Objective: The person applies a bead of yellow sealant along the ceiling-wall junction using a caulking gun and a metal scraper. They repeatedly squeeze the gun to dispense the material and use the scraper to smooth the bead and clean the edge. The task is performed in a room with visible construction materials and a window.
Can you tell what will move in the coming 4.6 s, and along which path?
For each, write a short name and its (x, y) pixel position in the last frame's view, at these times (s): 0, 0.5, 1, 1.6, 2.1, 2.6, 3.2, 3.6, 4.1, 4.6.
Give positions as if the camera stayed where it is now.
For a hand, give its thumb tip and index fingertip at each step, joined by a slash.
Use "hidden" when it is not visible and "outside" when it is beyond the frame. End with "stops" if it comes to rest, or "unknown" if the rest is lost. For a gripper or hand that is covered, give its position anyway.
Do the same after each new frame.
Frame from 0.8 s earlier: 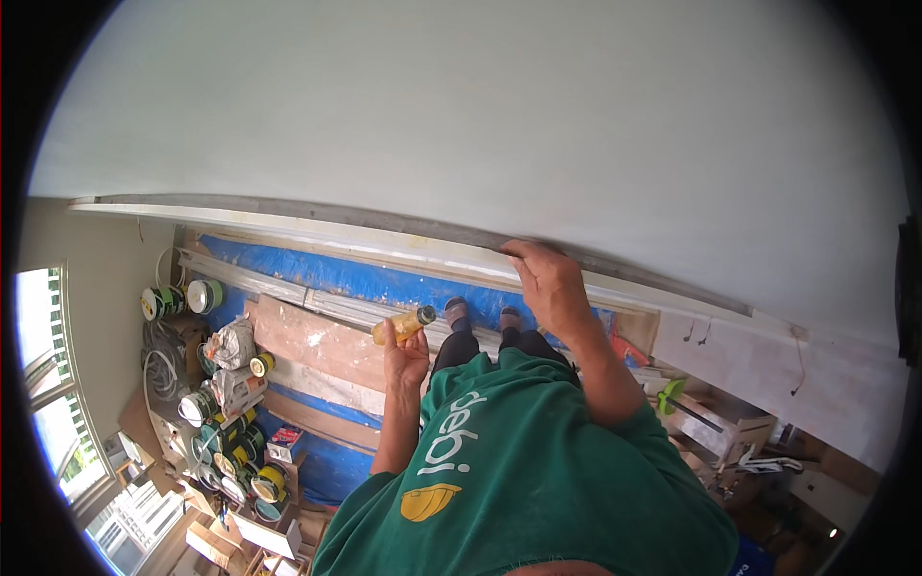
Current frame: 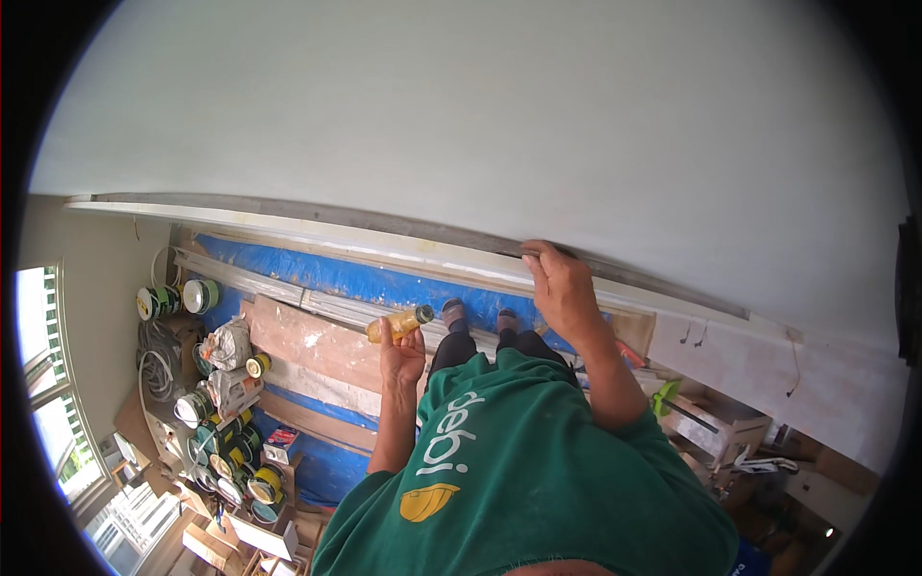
flat dark metal scraper: (530, 253) (510, 252) (495, 249) (491, 264) (507, 277) (505, 250) (510, 250) (485, 242) (458, 238) (558, 257)
right hand: (531, 257)/(528, 246) (511, 255)/(507, 245) (496, 251)/(490, 241) (513, 271)/(497, 254) (532, 285)/(511, 269) (518, 254)/(515, 244) (524, 254)/(522, 248) (490, 252)/(491, 242) (463, 246)/(462, 235) (567, 266)/(562, 257)

